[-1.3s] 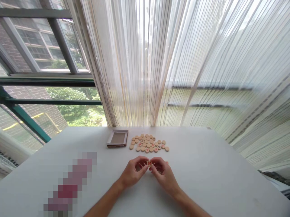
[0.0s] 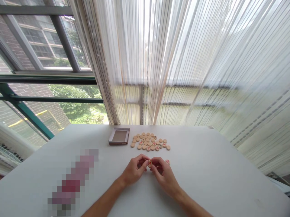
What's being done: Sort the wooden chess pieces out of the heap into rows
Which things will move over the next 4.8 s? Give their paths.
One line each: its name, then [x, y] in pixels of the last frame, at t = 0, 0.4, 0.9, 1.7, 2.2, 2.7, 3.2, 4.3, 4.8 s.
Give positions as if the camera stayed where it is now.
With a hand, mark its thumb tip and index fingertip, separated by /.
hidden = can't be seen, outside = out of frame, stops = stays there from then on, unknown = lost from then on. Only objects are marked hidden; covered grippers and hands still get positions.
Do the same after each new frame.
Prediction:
left hand: [149, 161]/[151, 161] [151, 165]/[152, 160] [152, 165]/[151, 161] [153, 168]/[153, 163] [153, 168]/[154, 163] [151, 164]/[151, 160] [151, 164]/[150, 161] [150, 163]/[150, 160] [152, 168]/[152, 161]
right hand: [152, 165]/[150, 163] [152, 163]/[151, 161] [153, 163]/[153, 162] [152, 164]/[155, 165] [154, 161]/[155, 164] [153, 163]/[152, 160] [152, 165]/[151, 162] [151, 165]/[151, 161] [153, 164]/[153, 162]

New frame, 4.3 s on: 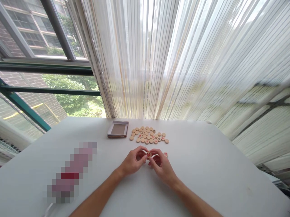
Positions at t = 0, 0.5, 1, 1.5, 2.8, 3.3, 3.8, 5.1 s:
round wooden chess piece with red character: [150, 154] [150, 155] [149, 158] [159, 149] [172, 152] [171, 154] [171, 154] hidden
left hand: [149, 155]/[149, 152] [150, 159]/[150, 153] [151, 162]/[152, 157] [150, 160]/[151, 153] [148, 156]/[150, 156] [148, 156]/[150, 156] [148, 156]/[150, 156] [149, 129]/[150, 129]
right hand: [150, 157]/[150, 153] [151, 156]/[152, 154] [150, 156]/[153, 159] [159, 150]/[158, 148] [171, 154]/[170, 152] [169, 157]/[166, 152] [166, 157]/[164, 153] [167, 153]/[165, 150]

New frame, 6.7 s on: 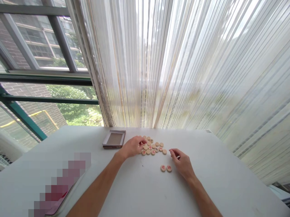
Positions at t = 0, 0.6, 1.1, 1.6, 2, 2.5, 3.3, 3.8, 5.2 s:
round wooden chess piece with red character: [153, 153] [153, 153] [152, 154] [149, 154] [146, 155] [143, 155] [149, 152] [140, 163] [143, 168]
left hand: [142, 145]/[147, 145] [134, 149]/[138, 145] [136, 152]/[140, 150] [147, 165]/[152, 163] [146, 164]/[149, 163] [144, 159]/[146, 155] [148, 155]/[148, 151] [141, 167]/[143, 159] [142, 173]/[145, 166]
right hand: [171, 150]/[169, 152] [162, 159]/[160, 152] [152, 167]/[151, 161] [165, 157]/[162, 155] [166, 170]/[164, 161] [169, 170]/[166, 165] [157, 159]/[154, 154] [143, 166]/[141, 163] [142, 168]/[144, 168]

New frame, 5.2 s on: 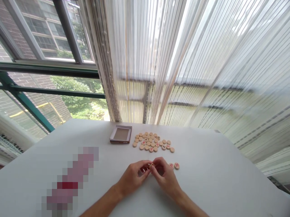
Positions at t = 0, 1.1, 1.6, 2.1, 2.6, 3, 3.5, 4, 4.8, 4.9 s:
left hand: [151, 170]/[154, 164] [150, 166]/[151, 162] [150, 166]/[148, 166] [147, 163]/[150, 163] [150, 168]/[150, 161] [150, 169]/[150, 163] [151, 173]/[153, 166] [151, 171]/[152, 164] [150, 168]/[150, 164] [151, 168]/[149, 165]
right hand: [152, 165]/[152, 166] [152, 167]/[150, 163] [149, 171]/[147, 168] [150, 168]/[149, 165] [153, 166]/[151, 163] [153, 165]/[152, 165] [151, 166]/[152, 168] [154, 164]/[153, 165] [152, 168]/[150, 166] [151, 169]/[150, 167]

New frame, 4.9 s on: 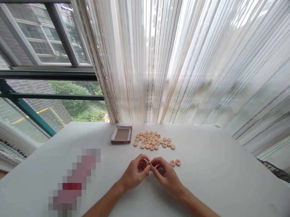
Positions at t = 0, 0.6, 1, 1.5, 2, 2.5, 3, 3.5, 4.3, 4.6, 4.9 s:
round wooden chess piece with red character: [150, 163] [150, 164] [151, 163] [153, 164] [152, 166] [153, 162] [174, 146] [176, 156] [170, 155] stops
left hand: [152, 165]/[151, 163] [149, 162]/[150, 162] [151, 167]/[152, 160] [154, 170]/[154, 163] [153, 171]/[154, 165] [153, 170]/[153, 161] [151, 166]/[152, 163] stops
right hand: [152, 166]/[151, 164] [152, 165]/[151, 163] [154, 163]/[152, 162] [151, 165]/[153, 165] [153, 163]/[154, 167] [154, 164]/[153, 161] [175, 148]/[175, 146] [176, 155]/[175, 157] [169, 152]/[170, 155] [168, 152]/[170, 155] [175, 160]/[173, 155]

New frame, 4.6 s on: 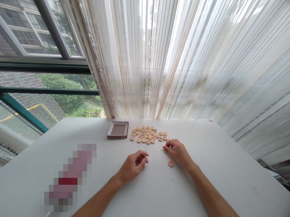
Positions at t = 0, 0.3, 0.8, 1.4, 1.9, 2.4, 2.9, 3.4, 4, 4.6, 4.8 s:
round wooden chess piece with red character: [171, 163] [171, 163] [169, 159] [167, 158] stops
round pale wooden chess piece: [168, 140] [168, 140] [168, 140] [168, 140] [168, 140] [168, 140] [168, 140] [168, 140] [171, 140] [174, 141] [162, 145]
right hand: [164, 146]/[166, 149] [170, 153]/[168, 148] [169, 158]/[166, 147] [170, 156]/[176, 153] [169, 155]/[175, 154] [171, 151]/[175, 155] [170, 151]/[174, 155] [170, 147]/[175, 154] [164, 147]/[162, 138] [173, 141]/[171, 140] [165, 145]/[161, 141]

